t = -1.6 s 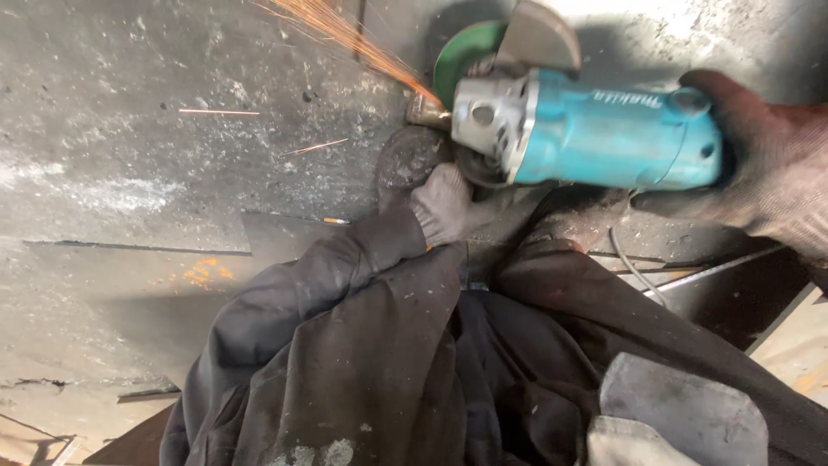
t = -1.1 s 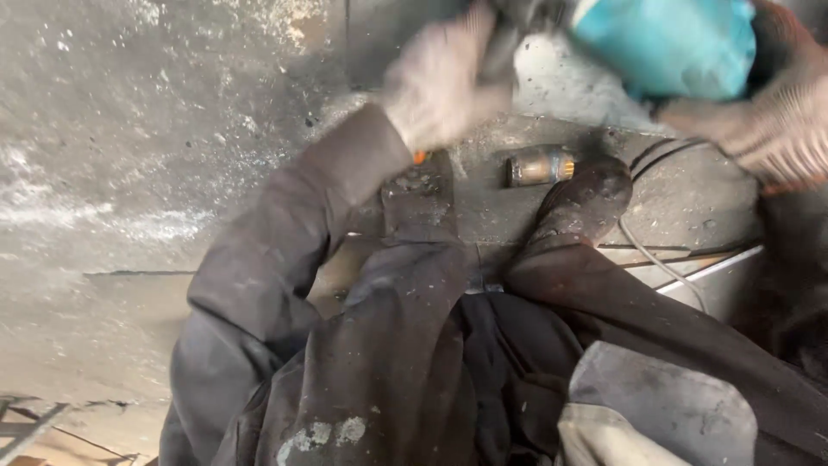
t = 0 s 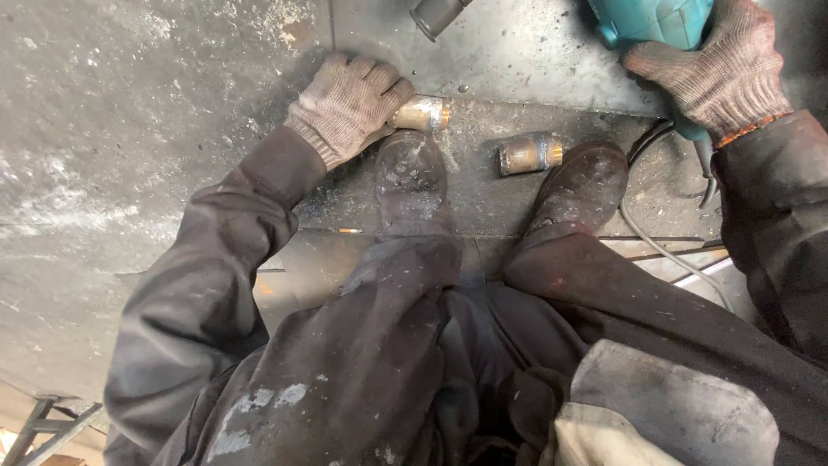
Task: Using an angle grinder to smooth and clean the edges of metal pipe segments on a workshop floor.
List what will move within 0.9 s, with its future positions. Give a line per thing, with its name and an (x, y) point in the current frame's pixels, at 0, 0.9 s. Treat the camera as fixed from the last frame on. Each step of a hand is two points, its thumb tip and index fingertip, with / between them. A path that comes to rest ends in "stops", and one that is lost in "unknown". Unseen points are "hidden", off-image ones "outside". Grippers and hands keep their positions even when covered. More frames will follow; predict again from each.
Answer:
short welded metal pipe segment: (417, 114) (411, 132)
left hand: (391, 133)/(407, 87) (374, 123)/(396, 106)
right hand: (631, 60)/(684, 19) (629, 93)/outside

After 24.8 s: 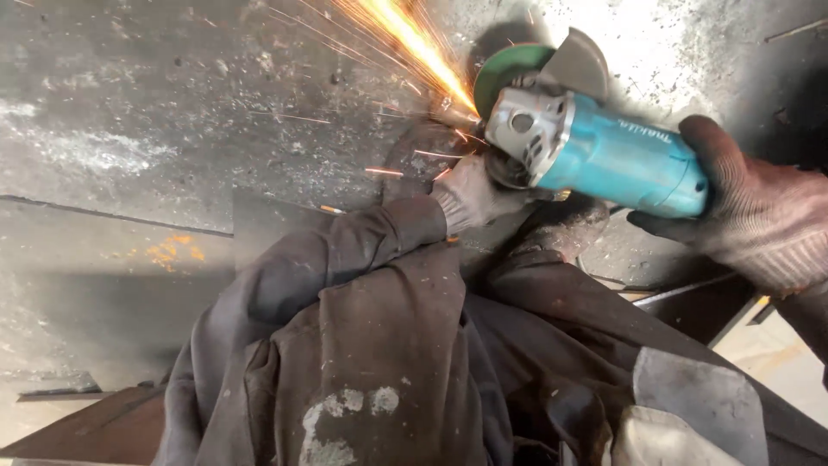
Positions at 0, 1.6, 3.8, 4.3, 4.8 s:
teal Makita angle grinder: (589, 145) (579, 154) (632, 145) (673, 111) hidden
short welded metal pipe segment: (453, 113) (453, 113) (453, 113) (453, 113) (451, 137)
left hand: (527, 203)/(526, 180) (524, 205)/(519, 179) (561, 187)/(555, 169) (530, 88)/(535, 66) (443, 149)/(472, 117)

